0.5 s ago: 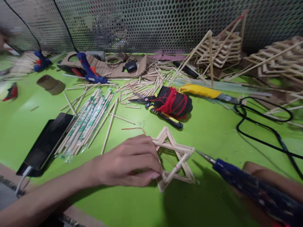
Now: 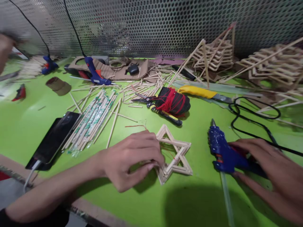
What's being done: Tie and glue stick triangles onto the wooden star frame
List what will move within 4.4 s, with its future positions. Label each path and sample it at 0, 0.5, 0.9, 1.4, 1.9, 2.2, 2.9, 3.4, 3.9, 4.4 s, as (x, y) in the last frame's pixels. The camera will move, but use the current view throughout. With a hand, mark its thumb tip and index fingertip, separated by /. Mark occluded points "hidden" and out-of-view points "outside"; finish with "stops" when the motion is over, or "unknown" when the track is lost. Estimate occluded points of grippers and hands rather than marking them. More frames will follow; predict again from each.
left hand: (151, 164)/(164, 172) (162, 167)/(158, 166) (163, 166)/(157, 162) (165, 167)/(160, 167) (160, 175)/(154, 179) (158, 161)/(156, 166) (150, 144)/(154, 145) (153, 147)/(155, 150) (155, 147)/(153, 150) (153, 151)/(152, 158)

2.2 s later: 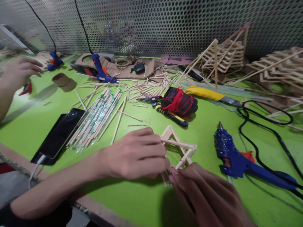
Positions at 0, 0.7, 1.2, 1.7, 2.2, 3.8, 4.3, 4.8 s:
wooden stick star frame: (176, 153) (173, 154) (173, 154) (173, 154) (174, 154) (173, 158) (191, 160) (179, 143)
left hand: (166, 162)/(163, 166) (158, 144)/(161, 145) (160, 147)/(161, 150) (162, 147)/(160, 151) (160, 151)/(158, 159) (160, 179)/(175, 134) (163, 165)/(179, 138) (161, 150)/(176, 133)
right hand: (184, 181)/(174, 180) (182, 183)/(173, 177) (188, 179)/(175, 179) (184, 181)/(172, 177) (184, 180)/(172, 177) (200, 182)/(195, 181) unknown

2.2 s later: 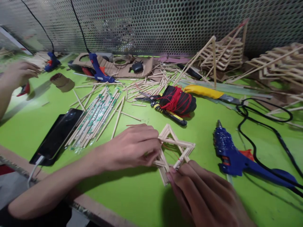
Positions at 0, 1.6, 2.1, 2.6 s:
wooden stick star frame: (172, 153) (171, 157) (189, 159) (177, 142)
left hand: (158, 150)/(156, 158) (158, 178)/(173, 133) (161, 164)/(176, 137) (159, 149)/(173, 132)
right hand: (182, 179)/(170, 176) (197, 181)/(193, 180) unknown

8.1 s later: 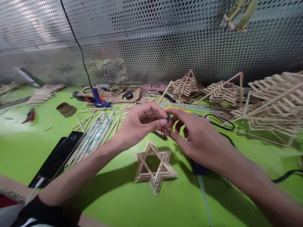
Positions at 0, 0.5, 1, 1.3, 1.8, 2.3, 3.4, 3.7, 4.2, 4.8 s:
short piece of red thread: (166, 125) (161, 120) (162, 124) (164, 123) (166, 126) (171, 122) (168, 139) (173, 134) (175, 130) (170, 132)
left hand: (174, 126)/(166, 119) (164, 119)/(158, 114) (165, 124)/(161, 118) (165, 123)/(161, 118) (167, 126)/(162, 121) (164, 126)/(159, 121) (169, 148)/(171, 124) (177, 136)/(173, 128) (162, 130)/(172, 137) (170, 129)/(175, 125)
right hand: (167, 128)/(164, 121) (188, 114)/(187, 116) (194, 111)/(195, 115) (176, 123)/(172, 123) (173, 127)/(172, 132) (185, 120)/(185, 127) (173, 131)/(174, 137) (177, 123)/(179, 130) (181, 125)/(182, 133) (175, 128)/(181, 123)

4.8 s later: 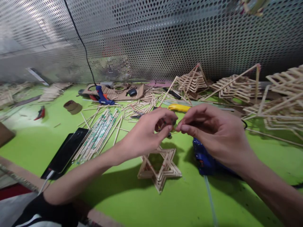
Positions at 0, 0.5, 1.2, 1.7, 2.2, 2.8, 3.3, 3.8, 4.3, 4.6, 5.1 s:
wooden stick star frame: (159, 166) (159, 166) (159, 166) (159, 166) (170, 170) (172, 181) (174, 182) (174, 182) (172, 182) (170, 182) (172, 184)
short piece of red thread: (175, 130) (181, 127) (180, 133) (179, 137) (189, 163) (184, 176) (181, 175) (182, 173) hidden hidden hidden
left hand: (175, 127)/(179, 124) (186, 129)/(183, 129) (192, 130)/(188, 135) (175, 138)/(174, 135) (160, 156)/(178, 152) (178, 158)/(195, 164) (168, 170)/(167, 177) (166, 165)/(168, 174) (168, 163)/(170, 173) (165, 159)/(165, 172) (165, 169)/(168, 177)
right hand: (180, 126)/(186, 121) (181, 126)/(187, 118) (189, 121)/(179, 118) (182, 138)/(184, 142) (193, 162)/(193, 166) (204, 181)/(194, 181) (191, 176)/(185, 176) (199, 180)/(185, 175) (193, 176)/(182, 174) (186, 172)/(181, 176) (183, 171)/(183, 180)

